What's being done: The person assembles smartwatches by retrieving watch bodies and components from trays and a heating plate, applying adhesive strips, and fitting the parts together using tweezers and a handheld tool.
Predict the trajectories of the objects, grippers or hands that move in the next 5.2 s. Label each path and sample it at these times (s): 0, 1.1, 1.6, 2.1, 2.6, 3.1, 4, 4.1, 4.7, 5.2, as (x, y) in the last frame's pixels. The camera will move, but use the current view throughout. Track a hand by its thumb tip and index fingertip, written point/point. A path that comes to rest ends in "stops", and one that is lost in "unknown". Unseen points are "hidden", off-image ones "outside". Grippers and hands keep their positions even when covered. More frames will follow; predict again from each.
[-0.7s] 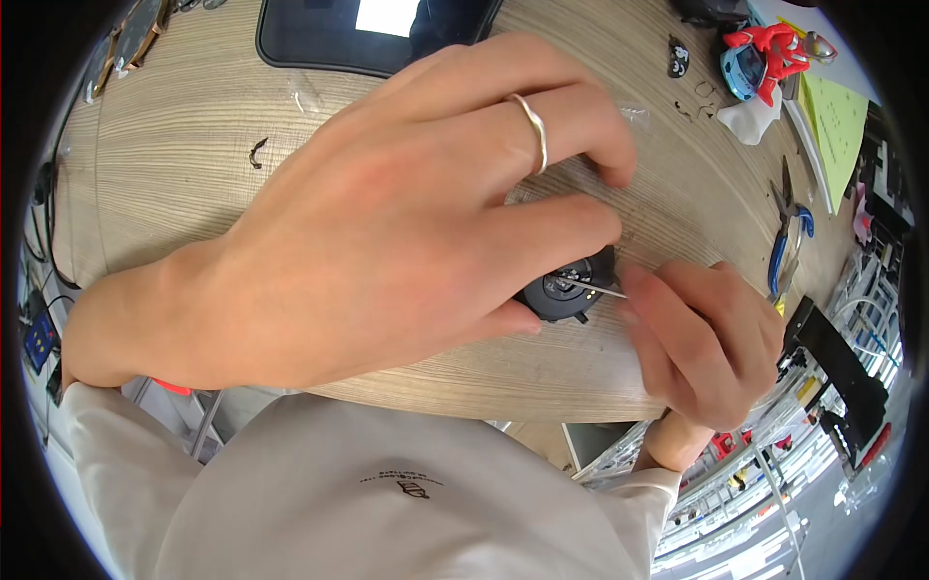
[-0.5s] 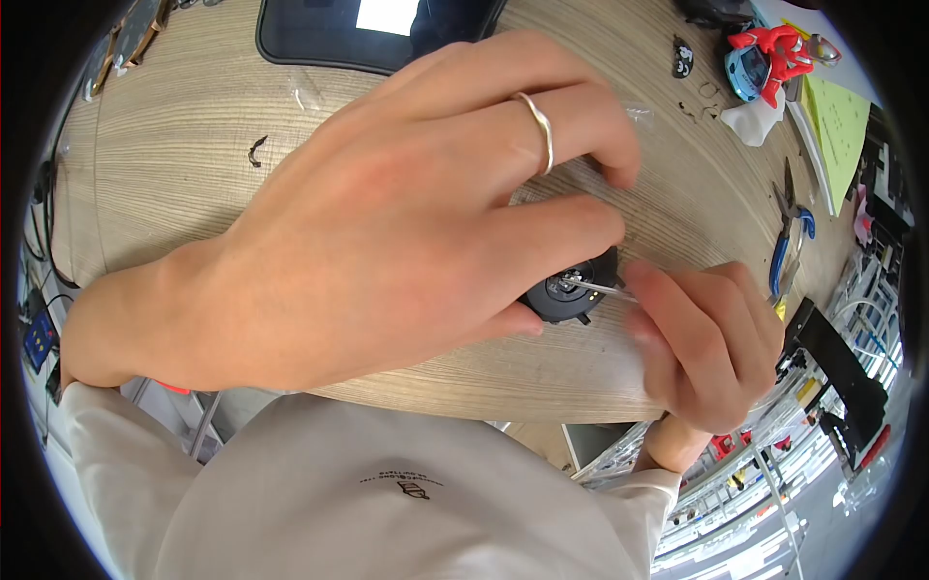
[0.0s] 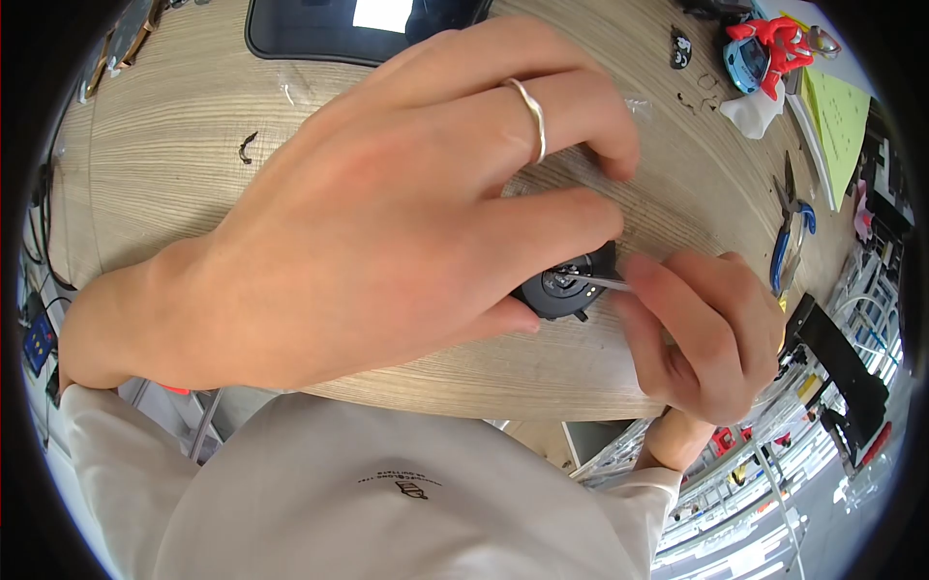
left hand: (512, 316)/(592, 227) (506, 306)/(594, 224) (499, 303)/(595, 217) (500, 296)/(601, 226) (496, 305)/(598, 231) (490, 306)/(591, 228) (512, 288)/(607, 203) (511, 285)/(605, 199) (505, 281)/(596, 195) (501, 281)/(594, 193)
right hand: (620, 307)/(637, 270) (624, 293)/(643, 258) (615, 304)/(628, 266) (616, 302)/(631, 263) (628, 326)/(638, 279) (623, 285)/(654, 266) (609, 299)/(639, 267) (614, 299)/(642, 268) (623, 295)/(645, 268) (617, 292)/(643, 262)

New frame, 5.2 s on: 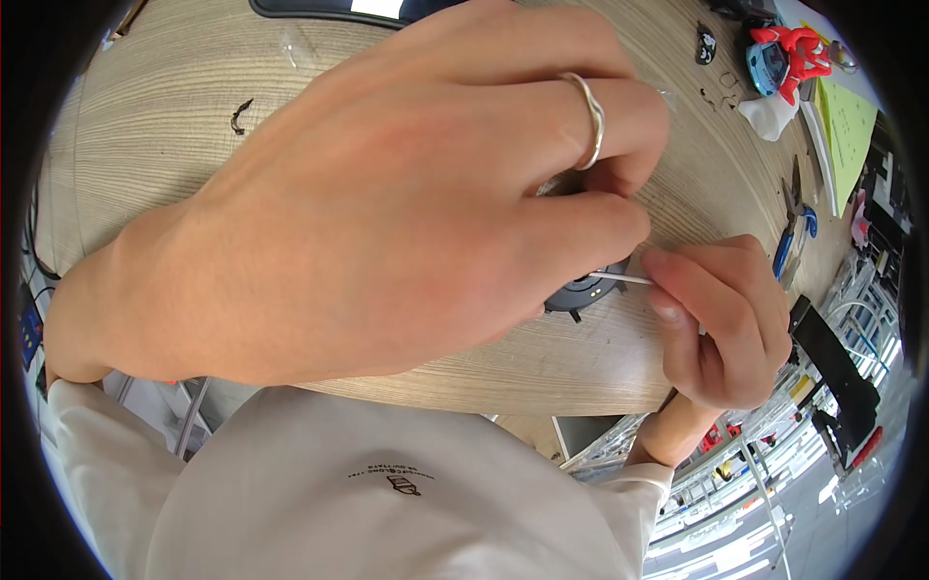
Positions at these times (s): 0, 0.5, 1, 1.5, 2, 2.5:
metal tweezers: (643, 281) (639, 285) (644, 282) (724, 295) (712, 309) (706, 309)
round black smartwatch body: (578, 273) (579, 296) (585, 307) (578, 314) (572, 320) hidden
left hand: (513, 271)/(618, 182) (514, 269)/(622, 183) (519, 280)/(629, 193) (516, 288)/(630, 211) (520, 281)/(623, 205) (513, 274)/(614, 200)
right hand: (630, 287)/(661, 257) (645, 296)/(667, 265) stops

